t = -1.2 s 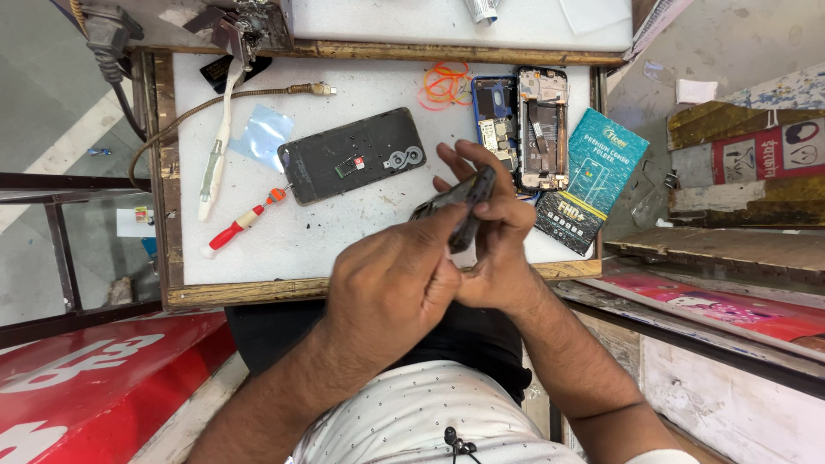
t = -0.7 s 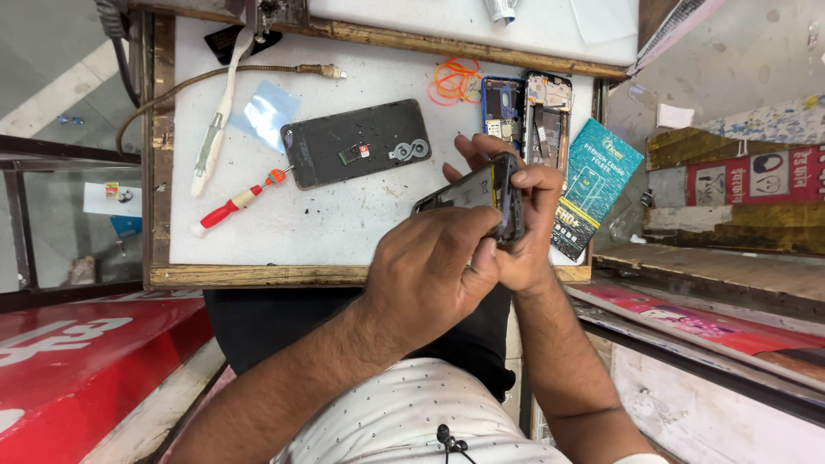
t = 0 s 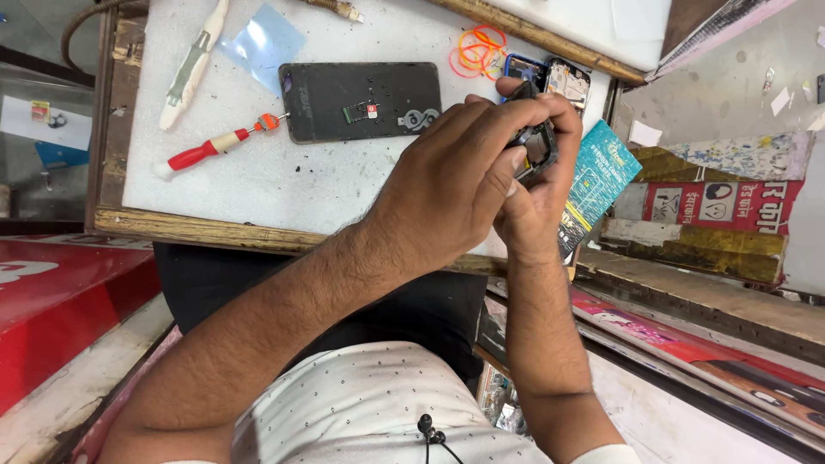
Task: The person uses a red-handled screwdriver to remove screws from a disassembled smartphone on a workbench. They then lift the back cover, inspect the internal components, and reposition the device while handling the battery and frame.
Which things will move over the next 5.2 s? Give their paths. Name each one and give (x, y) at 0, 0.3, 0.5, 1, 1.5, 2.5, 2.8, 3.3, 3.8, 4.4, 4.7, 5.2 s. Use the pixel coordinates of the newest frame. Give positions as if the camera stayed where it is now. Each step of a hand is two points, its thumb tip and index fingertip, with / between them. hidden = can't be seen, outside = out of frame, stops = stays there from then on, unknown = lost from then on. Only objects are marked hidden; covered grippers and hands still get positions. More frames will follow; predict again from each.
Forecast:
opened smartphone with exposed silver battery: (531, 139) (537, 132) (503, 195) (475, 233) (459, 236) (457, 244) (457, 246) (453, 247) (454, 245) (447, 249) (447, 249) (463, 234)
red-handled screwdriver: (222, 143) (222, 143) (222, 143) (222, 143) (222, 143) (222, 143) (222, 143) (222, 143) (222, 143) (222, 143) (222, 143) (241, 147)
left hand: (518, 155)/(535, 108) (520, 181)/(535, 113) (489, 188)/(495, 139) (402, 172)/(404, 145) (419, 182)/(418, 157) (406, 197)/(400, 182) (406, 195)/(401, 184) (405, 205)/(403, 187) (401, 215)/(406, 184) (392, 202)/(398, 182) (396, 212)/(400, 184) (214, 138)/(214, 149)
right hand: (504, 180)/(539, 105) (537, 176)/(555, 91) (564, 162)/(529, 98) (526, 179)/(474, 146) (502, 185)/(445, 156) (489, 187)/(420, 173) (488, 191)/(421, 175) (491, 195)/(425, 178) (496, 196)/(428, 179) (488, 202)/(427, 180) (491, 202)/(427, 178) (502, 179)/(449, 154)

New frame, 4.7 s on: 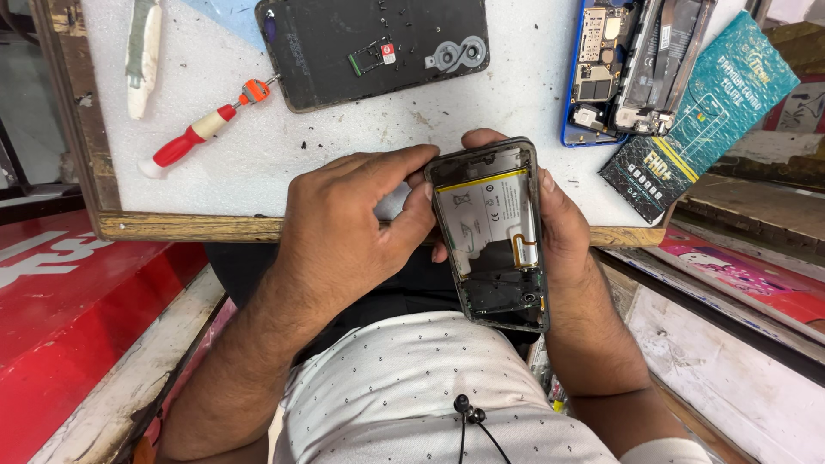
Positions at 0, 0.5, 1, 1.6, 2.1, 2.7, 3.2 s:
opened smartphone with exposed silver battery: (489, 235) (512, 213) (511, 215) (514, 217) (500, 220) (509, 220) (507, 209)
red-handled screwdriver: (209, 125) (224, 123) (319, 203) (401, 198) (415, 152) (449, 152) (433, 132)
left hand: (423, 189)/(427, 152) (189, 117)/(191, 131) (327, 215)/(298, 187) (410, 201)/(390, 192) (398, 179)/(412, 151) (442, 167)/(448, 146) (459, 151)/(467, 57)
right hand: (550, 175)/(466, 136) (569, 138)/(494, 102) (570, 127)/(497, 102) (580, 138)/(501, 108) (556, 136)/(485, 109) (561, 137)/(499, 113) (564, 123)/(495, 96)

